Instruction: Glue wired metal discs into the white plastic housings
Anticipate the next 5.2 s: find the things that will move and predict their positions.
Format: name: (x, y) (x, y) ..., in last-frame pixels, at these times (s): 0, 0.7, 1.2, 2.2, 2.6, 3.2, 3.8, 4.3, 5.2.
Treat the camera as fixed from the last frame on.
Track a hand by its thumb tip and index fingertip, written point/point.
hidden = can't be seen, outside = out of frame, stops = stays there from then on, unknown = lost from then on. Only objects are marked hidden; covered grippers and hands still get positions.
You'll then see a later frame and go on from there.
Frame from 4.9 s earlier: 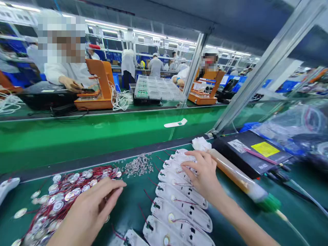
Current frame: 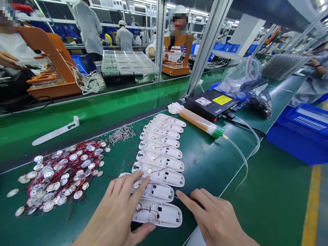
pink tweezers: (179, 197) (180, 196) (191, 183) (191, 169) (190, 169) (193, 161) (187, 156) (196, 150) (204, 151)
left hand: (145, 213)/(150, 179) (146, 215)/(149, 178) (160, 223)/(156, 167) (186, 199)/(183, 168) (185, 191)/(179, 168) (193, 191)/(183, 166) (182, 175)/(176, 155) (185, 174)/(178, 154) (144, 163)/(146, 164)
right hand: (196, 204)/(179, 191) (200, 201)/(181, 189) (208, 187)/(190, 178) (206, 173)/(190, 165) (201, 174)/(187, 166) (207, 165)/(191, 158) (199, 158)/(186, 153) (205, 154)/(191, 147) (200, 152)/(196, 143)

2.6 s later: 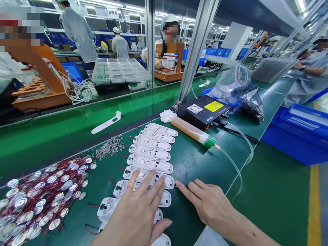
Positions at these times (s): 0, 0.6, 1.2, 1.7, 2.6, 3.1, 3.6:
pink tweezers: (179, 186) (183, 177) (177, 171) (186, 165) (194, 166) (193, 164) (192, 160)
three white housings with wired discs: (149, 180) (149, 180) (149, 180) (149, 180) (149, 183) (114, 134) (94, 114)
left hand: (172, 215)/(168, 186) (180, 217)/(171, 185) (170, 194)/(166, 170) (173, 195)/(167, 169) (130, 182)/(132, 183) (98, 139)/(96, 140) (91, 118)/(96, 123)
right hand: (191, 193)/(177, 182) (196, 183)/(181, 175) (189, 173)/(176, 167) (194, 169)/(181, 162) (190, 167)/(185, 156) (191, 170)/(186, 156) (192, 168)/(188, 156)

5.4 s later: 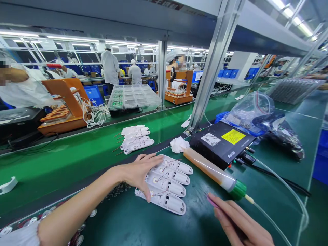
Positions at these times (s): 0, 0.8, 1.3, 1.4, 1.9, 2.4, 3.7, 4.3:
pink tweezers: hidden (202, 187) (199, 194) (199, 194) (196, 209) (194, 208) outside outside
four white housings with wired discs: (165, 182) (162, 192) (157, 203) (158, 202) (157, 206) (157, 207) (165, 207) (165, 206)
left hand: (155, 200)/(165, 158) (168, 167)/(172, 164) (166, 175)/(170, 171) (166, 176)/(170, 171) (165, 176)/(169, 171) (165, 175)/(169, 171) (149, 236)/(151, 192) (150, 236)/(152, 191)

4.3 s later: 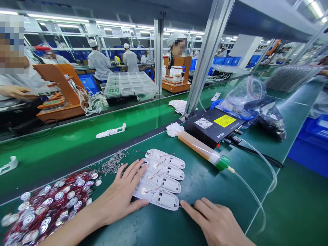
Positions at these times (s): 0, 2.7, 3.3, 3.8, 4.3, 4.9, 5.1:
pink tweezers: (184, 206) hidden hidden outside (179, 200) (177, 183) (177, 182)
four white housings with wired discs: (160, 178) (144, 115) stops
row of six empty white housings: hidden hidden hidden outside outside (161, 218) (156, 215)
single empty white housing: hidden hidden outside outside (183, 199) (180, 179) (178, 175)

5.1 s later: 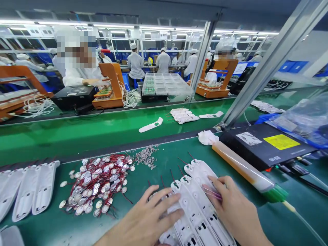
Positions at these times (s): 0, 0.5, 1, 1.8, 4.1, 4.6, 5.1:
pink tweezers: (213, 193) (188, 144) (192, 145) stops
row of six empty white housings: (190, 219) (181, 222) stops
small metal contact clip: hidden hidden hidden hidden hidden (144, 153) (161, 175)
left hand: (170, 231)/(179, 206) (149, 164)/(153, 165) (146, 165)/(150, 165) (153, 159)/(150, 157) (141, 158)/(143, 158) (143, 155)/(145, 154) (159, 173)/(160, 176)
right hand: (209, 185)/(208, 178) (186, 144)/(187, 145) (165, 163)/(162, 162) (153, 168)/(154, 165) (214, 245)/outside unknown

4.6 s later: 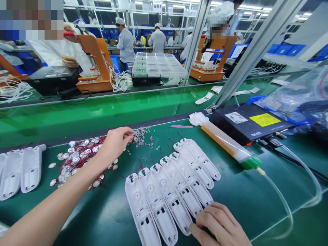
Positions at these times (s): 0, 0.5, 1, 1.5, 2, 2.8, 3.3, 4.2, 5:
small metal contact clip: (134, 134) (150, 151) (163, 186) (208, 204) (201, 212) hidden hidden hidden hidden
small metal contact clip: hidden hidden hidden (145, 154) (156, 155) (191, 192) (215, 203) hidden hidden
small metal contact clip: hidden hidden hidden hidden hidden hidden (157, 142) (198, 185) (219, 180)
left hand: (133, 136)/(135, 135) (147, 150)/(149, 153) (158, 174)/(157, 174) (143, 153)/(143, 157) (155, 153)/(155, 156) (164, 175)/(173, 173) (156, 140)/(157, 144) (196, 184)/(186, 182) (151, 143)/(152, 148)

